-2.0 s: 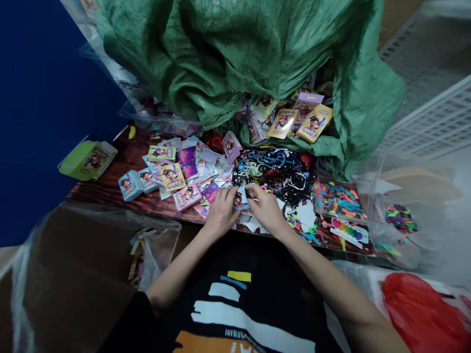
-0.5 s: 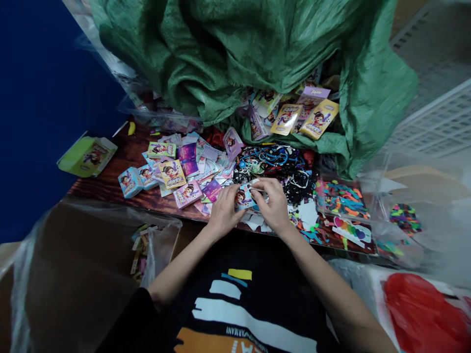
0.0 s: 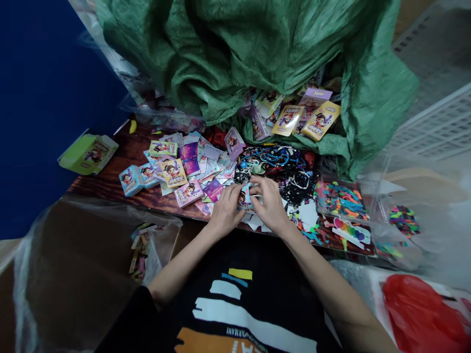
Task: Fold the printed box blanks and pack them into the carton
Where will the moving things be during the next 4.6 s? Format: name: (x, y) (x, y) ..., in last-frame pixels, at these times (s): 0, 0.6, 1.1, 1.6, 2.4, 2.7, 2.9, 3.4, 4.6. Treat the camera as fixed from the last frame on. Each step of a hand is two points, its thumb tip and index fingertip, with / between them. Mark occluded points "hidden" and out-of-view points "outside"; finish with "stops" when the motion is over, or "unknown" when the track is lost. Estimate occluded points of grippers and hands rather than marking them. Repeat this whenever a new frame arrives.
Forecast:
right hand: (253, 194)/(246, 182) (261, 196)/(258, 196) (253, 191)/(252, 197) (246, 197)/(242, 200) (253, 195)/(244, 197) (248, 202)/(249, 209) (251, 196)/(245, 194) (257, 201)/(254, 203) (251, 194)/(244, 201)

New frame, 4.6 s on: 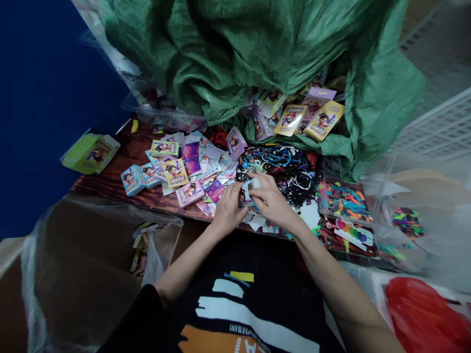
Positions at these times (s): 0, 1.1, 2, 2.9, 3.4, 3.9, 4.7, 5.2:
light blue printed box: (247, 193) (252, 198) (250, 204) (236, 213) (120, 182) (121, 175) (122, 165) (45, 253)
light blue printed box: (132, 179) (132, 179) (132, 179) (132, 179) hidden hidden hidden (68, 233)
pink printed box: (190, 193) (190, 193) (190, 193) (190, 193) (190, 193) (190, 174) (162, 166) (113, 227)
yellow printed box: (175, 173) (175, 173) (175, 173) (175, 173) (175, 173) (168, 172) (162, 183) (117, 250)
left hand: (244, 204)/(244, 183) (247, 199)/(249, 184) (245, 201)/(244, 182) (234, 203)/(237, 193) (128, 183)/(128, 181) unknown
right hand: (253, 194)/(246, 202) (263, 190)/(261, 190) (256, 188)/(259, 191) (238, 197)/(237, 198) (190, 195)/(182, 181) (180, 190)/(178, 172) (147, 182)/(153, 162) (98, 256)/(92, 221)

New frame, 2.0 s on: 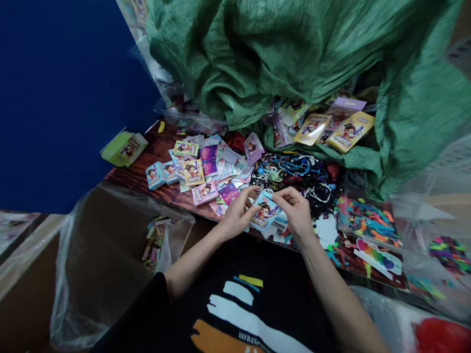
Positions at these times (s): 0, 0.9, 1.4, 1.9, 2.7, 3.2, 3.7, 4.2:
light blue printed box: (264, 211) (249, 218) (148, 177) (149, 170) (150, 161) (84, 230) hidden hidden
light blue printed box: (155, 175) (155, 175) hidden hidden hidden (102, 216) hidden hidden
pink printed box: (205, 192) (205, 192) (205, 192) (208, 176) (183, 165) (136, 216) hidden hidden
yellow printed box: (193, 172) (193, 172) (193, 172) (188, 172) (181, 181) (138, 238) hidden hidden
left hand: (259, 207)/(260, 188) (248, 207)/(252, 198) (155, 178)/(154, 176) unknown
right hand: (272, 195)/(275, 198) (253, 202)/(252, 203) (206, 195)/(200, 181) (198, 189)/(197, 173) (170, 179)/(176, 161) (122, 240)/(120, 208) (141, 220)/(139, 220) (180, 240)/(176, 241)

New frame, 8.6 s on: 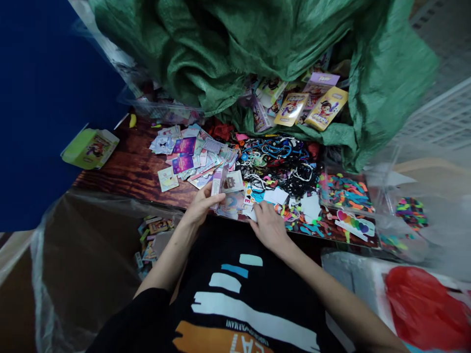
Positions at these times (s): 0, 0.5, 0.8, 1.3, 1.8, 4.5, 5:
purple printed box blank: (219, 183) (230, 190) (233, 194) (241, 196) (243, 189) (244, 191) (240, 192)
white card with brown picture: (233, 181) (256, 191) (248, 190) (260, 189) hidden hidden hidden
left hand: (227, 195)/(225, 186) (234, 201)/(233, 194) (239, 208)/(238, 192) (244, 208)/(240, 185) (251, 208)/(241, 180) (248, 207)/(243, 179) (246, 206)/(240, 178)
right hand: (253, 215)/(252, 209) (263, 187)/(264, 188) (252, 184)/(254, 187) (264, 184)/(263, 189) (277, 174)/(271, 173) unknown

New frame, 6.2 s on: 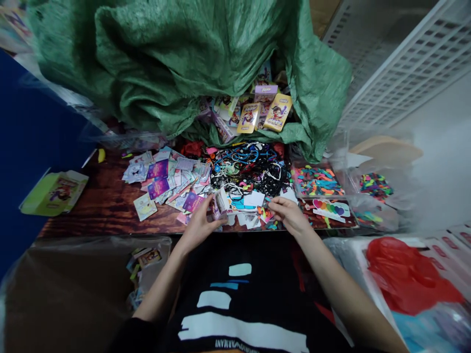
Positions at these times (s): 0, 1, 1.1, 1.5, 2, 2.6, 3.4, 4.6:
purple printed box blank: (219, 204) (221, 205) (219, 203) (213, 200) (218, 197) (214, 198) (211, 201) (201, 195)
black cord bracelet: hidden hidden hidden hidden (262, 180) (282, 162) (270, 132) (232, 197)
left hand: (226, 219)/(218, 194) (219, 216)/(216, 195) (217, 214)/(212, 193) (215, 210)/(207, 192) (221, 209)/(213, 188) (220, 211)/(211, 188) (216, 213)/(207, 190) (213, 213)/(215, 192)
right hand: (267, 204)/(269, 206) (229, 206)/(223, 206) (241, 196)/(236, 199) (263, 184)/(261, 187) (263, 177)/(264, 181) (287, 149)/(290, 143) (272, 136)/(274, 128) (236, 197)/(234, 201)

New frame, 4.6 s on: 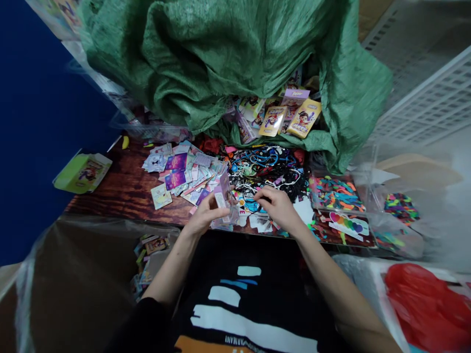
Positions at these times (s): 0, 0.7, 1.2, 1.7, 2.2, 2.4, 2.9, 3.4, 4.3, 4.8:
purple printed box blank: (222, 193) (227, 205) (230, 210) (238, 208) (238, 206) (236, 205) (231, 201) (234, 201) (236, 200) (232, 195)
black cord bracelet: (252, 199) (241, 202) (240, 206) (244, 205) (250, 203) (243, 199) hidden hidden hidden hidden
left hand: (234, 213)/(235, 192) (224, 222)/(238, 202) (229, 228)/(236, 209) (242, 228)/(242, 199) (239, 217)/(238, 195) (235, 215)/(235, 194) (228, 210)/(230, 190) (230, 210)/(231, 189) (234, 210)/(234, 191) (234, 204)/(229, 186)
right hand: (255, 200)/(253, 203) (240, 196)/(235, 197) (241, 209)/(241, 205) (249, 199)/(252, 198) (251, 201)/(253, 200) (245, 200)/(242, 201) (239, 202)/(235, 194) (242, 196)/(235, 197) (250, 199)/(246, 204) (249, 197)/(240, 187)

